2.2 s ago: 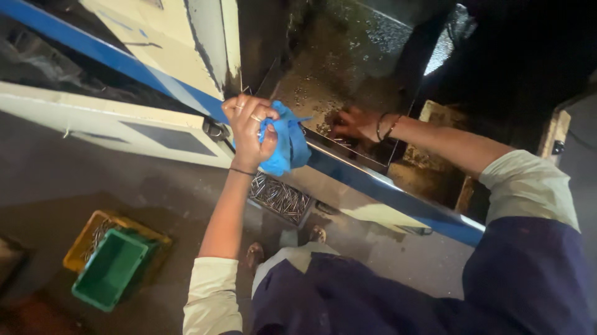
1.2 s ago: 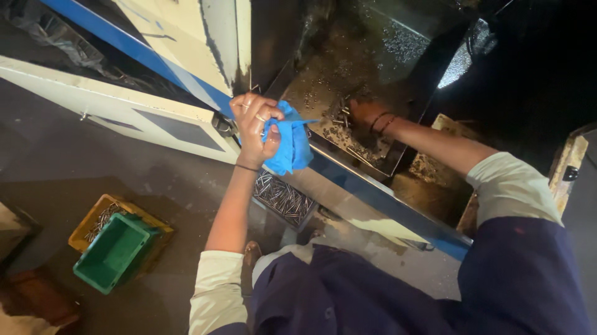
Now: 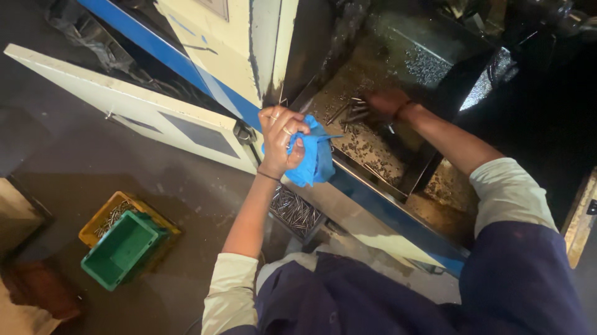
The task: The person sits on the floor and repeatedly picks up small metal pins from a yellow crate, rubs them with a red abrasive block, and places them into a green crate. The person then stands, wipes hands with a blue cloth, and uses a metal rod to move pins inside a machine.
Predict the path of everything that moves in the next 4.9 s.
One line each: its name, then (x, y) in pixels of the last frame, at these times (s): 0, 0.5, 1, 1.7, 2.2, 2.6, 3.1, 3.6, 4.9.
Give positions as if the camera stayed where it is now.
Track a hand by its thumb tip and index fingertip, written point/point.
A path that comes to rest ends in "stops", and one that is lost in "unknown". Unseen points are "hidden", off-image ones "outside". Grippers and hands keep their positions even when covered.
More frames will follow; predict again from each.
blue cloth: (312, 153) (312, 152) (312, 149) (323, 147) (325, 148) (324, 147) (303, 147) (303, 155) (309, 152)
large bunch of metal pins: (357, 110) (337, 121) (360, 105) (402, 186) (307, 202) hidden hidden hidden hidden
left hand: (305, 137)/(303, 131) (306, 135)/(305, 129) (307, 132)/(306, 127) (319, 129)/(319, 116) (320, 132)/(322, 118) (319, 132)/(321, 117) (295, 131)/(296, 122) (294, 141)/(291, 136) (300, 138)/(303, 131)
right hand: (357, 114)/(349, 99) (339, 117)/(333, 107) (360, 115)/(364, 91) (399, 213)/(419, 174) (297, 203)/(302, 181) (313, 206)/(310, 194) (384, 148)/(373, 127) (351, 174)/(320, 150) (363, 129)/(367, 131)

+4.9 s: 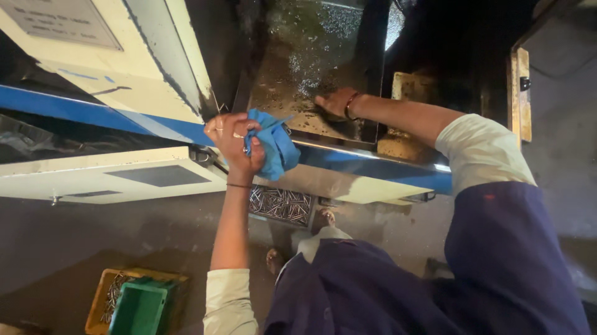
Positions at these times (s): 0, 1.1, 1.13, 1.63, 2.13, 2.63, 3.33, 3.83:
blue cloth: (272, 145) (288, 137) (290, 136) (278, 138) (262, 145) (264, 148) (269, 152) (275, 160)
flat blue scraper: hidden hidden hidden hidden hidden (513, 112) (373, 48) (331, 7)
left hand: (257, 136)/(257, 128) (275, 126)/(271, 111) (276, 125)/(272, 112) (265, 127)/(262, 116) (245, 138)/(246, 128) (249, 139)/(247, 133) (253, 147)/(251, 139) (257, 158)/(257, 150)
right hand: (312, 103)/(317, 102) (317, 216)/(313, 208) (309, 216)/(306, 209) (323, 185)/(319, 175) (559, 47)/(565, 49) (503, 92)/(513, 87) (412, 52)/(400, 44) (353, 8)/(351, 8)

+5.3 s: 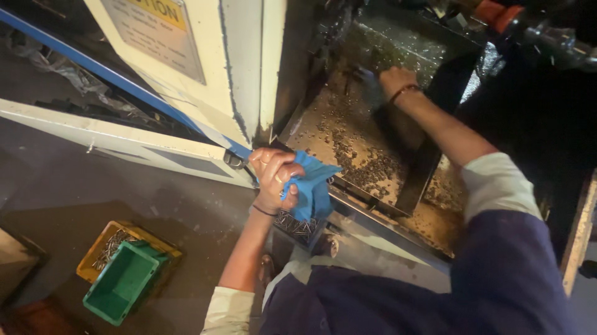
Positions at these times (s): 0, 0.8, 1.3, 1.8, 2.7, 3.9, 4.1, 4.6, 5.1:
blue cloth: (311, 186) (308, 184) (307, 184) (308, 183) (298, 181) (298, 179) (299, 178) (302, 177) (305, 179)
flat blue scraper: (368, 77) (350, 158) (350, 172) (341, 158) (422, 180) (434, 159) (550, 127) hidden hidden
left hand: (297, 184)/(298, 169) (295, 179)/(296, 167) (296, 178)/(296, 164) (295, 179)/(296, 165) (286, 176)/(285, 163) (287, 173)/(285, 159) (287, 172)/(286, 158) (289, 168)/(290, 155) (292, 169)/(295, 156)
right hand: (381, 84)/(381, 84) (364, 149)/(367, 150) (368, 160)/(365, 166) (341, 147)/(339, 146) (437, 166)/(415, 163) (481, 153)/(458, 139) outside/(587, 131) (580, 190)/(589, 180) (402, 173)/(411, 162)

